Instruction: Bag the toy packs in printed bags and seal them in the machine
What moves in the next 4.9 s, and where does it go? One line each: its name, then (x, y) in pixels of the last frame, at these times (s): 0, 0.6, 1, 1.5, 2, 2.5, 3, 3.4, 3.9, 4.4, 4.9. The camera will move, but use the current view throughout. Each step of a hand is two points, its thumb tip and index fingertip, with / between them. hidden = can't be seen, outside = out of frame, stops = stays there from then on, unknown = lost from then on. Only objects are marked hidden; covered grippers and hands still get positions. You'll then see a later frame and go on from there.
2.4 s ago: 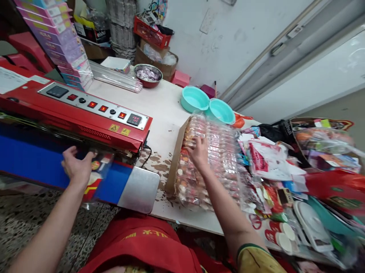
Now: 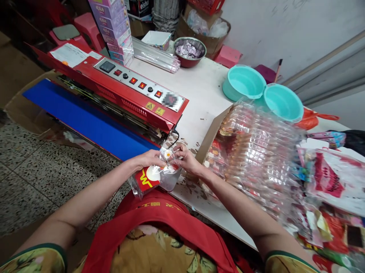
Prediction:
toy food pack in clear bag: (155, 171) (157, 172) (155, 167) (161, 166) (156, 167) (136, 153) (101, 127) (101, 127) hidden hidden hidden
toy food pack in clear bag: hidden hidden hidden hidden hidden (238, 119) (238, 119) (240, 122) (268, 136) (185, 170) (174, 169)
left hand: (167, 167)/(168, 161) (165, 168)/(169, 161) (163, 161)/(167, 152) (166, 140)/(166, 140) (164, 137)/(160, 138) (138, 132)/(132, 129) (157, 147)/(153, 143) (168, 156)/(167, 154) (205, 158)/(202, 132) (183, 168)/(184, 159) (171, 167)/(173, 156)
right hand: (169, 162)/(170, 161) (173, 158)/(173, 160) (177, 151)/(180, 153) (177, 148)/(179, 149) (173, 143)/(178, 144) (191, 133)/(197, 131) (249, 125)/(249, 123) (244, 132)/(242, 132) (312, 129)/(304, 137) (211, 155)/(214, 156) (199, 155)/(200, 158)

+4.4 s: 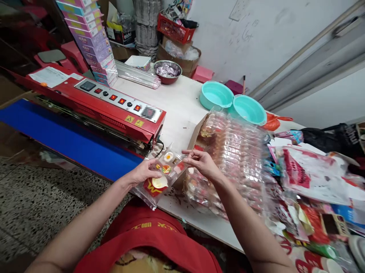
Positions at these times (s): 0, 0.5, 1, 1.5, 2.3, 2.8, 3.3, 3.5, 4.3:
toy food pack in clear bag: (160, 177) (148, 176) (143, 180) (141, 179) (126, 164) (99, 150) (48, 123) (48, 123) hidden
toy food pack in clear bag: (212, 126) (212, 126) (212, 126) (212, 126) (212, 126) (215, 125) (211, 135) (176, 151) (145, 169)
left hand: (163, 176)/(164, 167) (151, 176)/(155, 166) (155, 154)/(155, 153) (152, 153)/(149, 154) (133, 151)/(131, 148) unknown
right hand: (185, 160)/(190, 161) (176, 161)/(178, 164) (167, 159)/(171, 163) (160, 162)/(165, 163) (148, 144)/(156, 146) (221, 130)/(223, 129) (244, 118)/(247, 122) (207, 138)/(208, 144) (163, 164)/(168, 167)

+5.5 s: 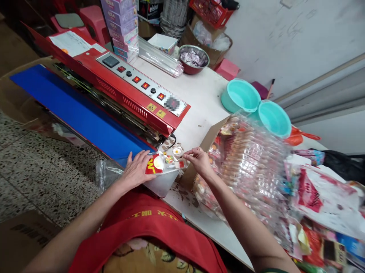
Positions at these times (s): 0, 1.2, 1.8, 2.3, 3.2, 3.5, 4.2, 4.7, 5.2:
toy food pack in clear bag: (163, 162) (163, 166) (161, 176) (157, 175) (112, 130) (95, 117) (95, 117) hidden hidden
empty clear plastic bag: (109, 174) (122, 191) hidden hidden hidden hidden hidden hidden hidden
toy food pack in clear bag: hidden hidden (235, 126) (235, 126) (240, 125) (250, 121) (191, 185) (165, 177) (133, 156)
left hand: (155, 175)/(154, 157) (166, 159)/(166, 160) (170, 152)/(167, 147) (165, 144)/(162, 144) (128, 132)/(120, 126) (148, 149)/(145, 147) (191, 145)/(186, 143) (166, 143)/(163, 143) (134, 133)/(126, 128)
right hand: (179, 155)/(181, 156) (175, 165)/(178, 152) (177, 162)/(177, 163) (172, 153)/(176, 151) (251, 127)/(253, 125) (259, 120)/(261, 123) (202, 155)/(203, 155) (177, 148)/(181, 147) (192, 148)/(195, 148)

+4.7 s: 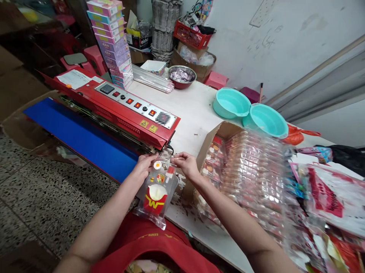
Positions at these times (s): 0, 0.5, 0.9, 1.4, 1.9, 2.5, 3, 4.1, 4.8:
toy food pack in clear bag: (157, 190) (129, 172) (117, 152) hidden hidden hidden hidden hidden hidden
toy food pack in clear bag: hidden hidden (218, 201) (225, 165) (219, 170) (263, 194) (185, 190) (148, 184) (114, 152)
left hand: (160, 155)/(158, 155) (130, 149)/(122, 145) (197, 209)/(203, 190) (217, 162)/(228, 153) (216, 158)/(216, 158) (246, 163)/(243, 148) (177, 186)/(174, 172) (154, 156)/(151, 155) (140, 152)/(131, 143)
right hand: (170, 160)/(175, 158) (184, 158)/(188, 158) (231, 247)/(231, 249) (224, 236)/(220, 233) (212, 234)/(211, 231) (244, 179)/(254, 164) (199, 178)/(210, 160) (165, 159)/(169, 158) (202, 164)/(224, 164)

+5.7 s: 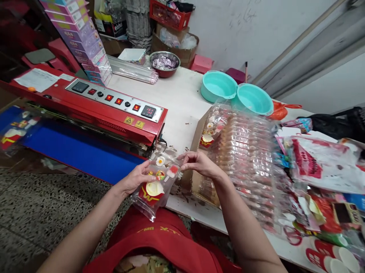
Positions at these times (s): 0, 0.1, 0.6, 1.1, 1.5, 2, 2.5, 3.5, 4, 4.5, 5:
toy food pack in clear bag: (156, 183) (151, 182) (145, 185) (136, 177) (122, 169) (76, 148) (74, 163) (90, 155) outside stops
toy food pack in clear bag: (212, 127) (212, 127) (212, 127) (212, 127) (212, 127) (212, 128) hidden hidden (189, 152) (152, 184) (138, 189)
left hand: (157, 179)/(159, 163) (154, 179)/(156, 164) (153, 153)/(151, 154) (144, 154)/(140, 152) (121, 150)/(116, 147) (100, 146)/(74, 135) (98, 171)/(89, 150) (116, 154)/(96, 144) (183, 164)/(176, 144) (155, 179)/(156, 167) (150, 180)/(151, 170)
right hand: (180, 167)/(184, 166) (175, 164)/(180, 165) (160, 159)/(163, 158) (154, 151)/(159, 150) (178, 140)/(181, 141) (202, 137)/(219, 137) unknown

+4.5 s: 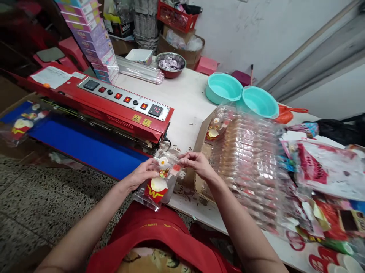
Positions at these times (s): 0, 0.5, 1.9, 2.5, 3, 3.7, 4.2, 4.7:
toy food pack in clear bag: (159, 179) (146, 183) (142, 175) (151, 177) (139, 169) (93, 132) stops
toy food pack in clear bag: (218, 125) (218, 125) (218, 125) (218, 125) (218, 125) (228, 125) (180, 169) (157, 182)
left hand: (161, 175)/(162, 164) (156, 176)/(156, 167) (151, 169)/(149, 161) (157, 149)/(155, 149) (137, 150)/(133, 147) (162, 155)/(156, 146) (178, 167)/(177, 157) (161, 150)/(159, 151)
right hand: (179, 160)/(183, 163) (175, 165)/(172, 170) (167, 166)/(171, 168) (167, 157)/(170, 157) (175, 138)/(180, 136) (212, 132)/(247, 128) (194, 153)/(204, 140) (167, 158)/(170, 158)

